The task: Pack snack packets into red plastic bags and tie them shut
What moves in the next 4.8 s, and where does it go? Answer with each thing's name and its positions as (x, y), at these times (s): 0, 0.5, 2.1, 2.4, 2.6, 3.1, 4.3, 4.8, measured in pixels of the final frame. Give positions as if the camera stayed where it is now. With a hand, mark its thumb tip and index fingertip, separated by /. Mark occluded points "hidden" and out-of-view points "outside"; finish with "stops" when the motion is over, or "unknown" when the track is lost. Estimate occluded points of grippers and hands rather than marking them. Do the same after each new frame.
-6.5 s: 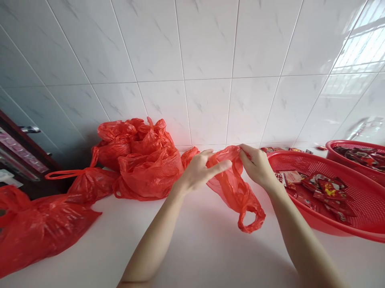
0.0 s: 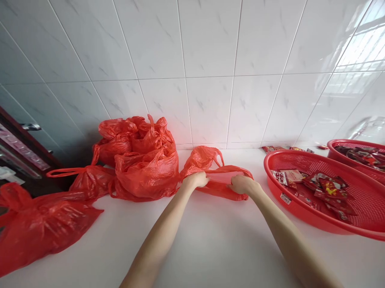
handful of red snack packets: (329, 192) (329, 192) (329, 192) (329, 192) (329, 192) (329, 192) hidden (317, 191)
left hand: (210, 181)/(206, 183) (203, 198)/(207, 194) unknown
right hand: (230, 186)/(234, 191) (239, 194)/(232, 188) (251, 189)/(244, 186) (244, 177)/(236, 174) (236, 174)/(228, 172) (246, 192)/(235, 188) unknown

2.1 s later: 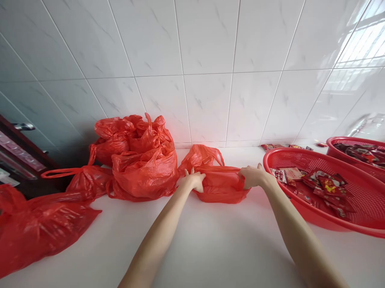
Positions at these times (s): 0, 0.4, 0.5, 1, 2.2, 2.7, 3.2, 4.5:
handful of red snack packets: (328, 189) (328, 189) (328, 189) (328, 189) hidden (316, 189) (314, 189) (321, 191)
right hand: (251, 187)/(243, 185) (243, 176)/(235, 173) (235, 173)/(227, 171) (245, 190)/(235, 187) unknown

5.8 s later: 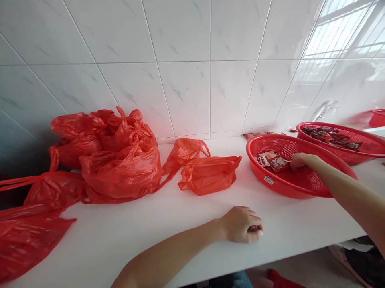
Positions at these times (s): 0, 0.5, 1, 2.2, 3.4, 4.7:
handful of red snack packets: hidden hidden (258, 145) (211, 171) (207, 176) (207, 178)
left hand: (260, 233)/(259, 236) (261, 234)/(259, 235) (254, 225)/(256, 226) (209, 188)/(204, 172) (203, 174)/(202, 177) (201, 183)/(202, 172)

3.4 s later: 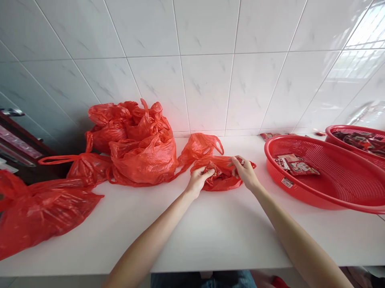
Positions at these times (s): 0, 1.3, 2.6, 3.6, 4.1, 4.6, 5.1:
left hand: (217, 169)/(215, 172) (213, 178)/(215, 167) (214, 167)/(212, 168) (209, 176)/(213, 165) (211, 171)/(208, 160) (211, 174)/(210, 164) (204, 180)/(201, 174)
right hand: (230, 158)/(229, 163) (227, 177)/(223, 176) (227, 158)/(225, 163) (217, 167)/(218, 169) (223, 163)/(227, 165) (225, 162)/(229, 163) (221, 180)/(226, 180)

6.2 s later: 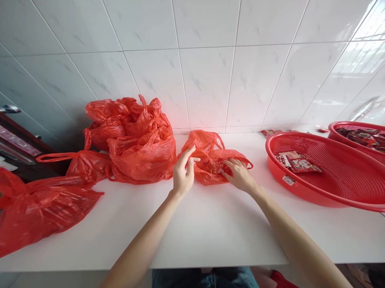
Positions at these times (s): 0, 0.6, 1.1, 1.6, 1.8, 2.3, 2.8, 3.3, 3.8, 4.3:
red plastic bag with loop handles: (215, 167) (216, 162) (218, 162) (228, 156) (234, 157) hidden (206, 156) (211, 154) (211, 154) (209, 161)
handful of red snack packets: (218, 167) (219, 166) (219, 168) (219, 164) (226, 172) (221, 172) hidden hidden hidden hidden
left hand: (192, 158)/(195, 149) (187, 158)/(189, 150) (190, 160)/(193, 151) (191, 152)/(193, 141) (195, 139)/(194, 124) (227, 134)/(219, 117) (207, 123)/(199, 113) (196, 139)/(188, 118) (202, 147)/(200, 146) (203, 137)/(191, 146)
right hand: (224, 171)/(221, 166) (243, 156)/(240, 141) (247, 150)/(246, 151) (255, 126)/(253, 121) (256, 118)/(253, 109) (225, 142)/(218, 132) (215, 140)/(207, 140) (231, 127)/(225, 134) (233, 128)/(234, 135) (225, 133)/(227, 139)

